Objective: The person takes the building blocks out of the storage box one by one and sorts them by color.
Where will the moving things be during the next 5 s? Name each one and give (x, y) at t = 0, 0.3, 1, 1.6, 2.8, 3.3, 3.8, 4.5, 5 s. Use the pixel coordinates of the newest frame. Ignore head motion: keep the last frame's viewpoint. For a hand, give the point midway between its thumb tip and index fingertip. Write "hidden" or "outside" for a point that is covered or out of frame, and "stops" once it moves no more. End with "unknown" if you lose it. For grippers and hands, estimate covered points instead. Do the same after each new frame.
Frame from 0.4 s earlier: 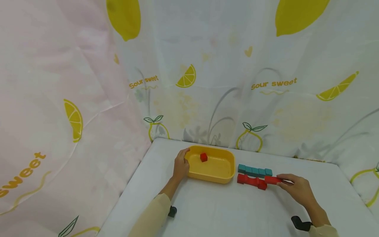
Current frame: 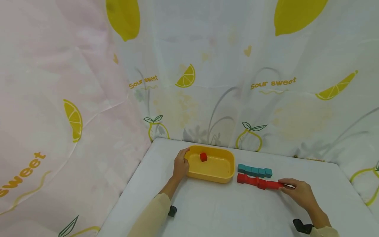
right hand: (277, 186) (275, 189) (275, 191) (275, 188) (223, 156) (207, 154) (201, 158) stops

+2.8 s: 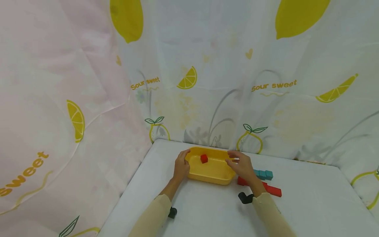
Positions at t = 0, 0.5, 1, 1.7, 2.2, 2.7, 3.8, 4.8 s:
small red cube block: (204, 159) (204, 159) (204, 158) (203, 157) (204, 158) (207, 156) (235, 161) (242, 182)
right hand: (224, 157) (208, 155) (202, 159) (199, 160) (200, 159) (203, 158) (233, 161) (238, 183)

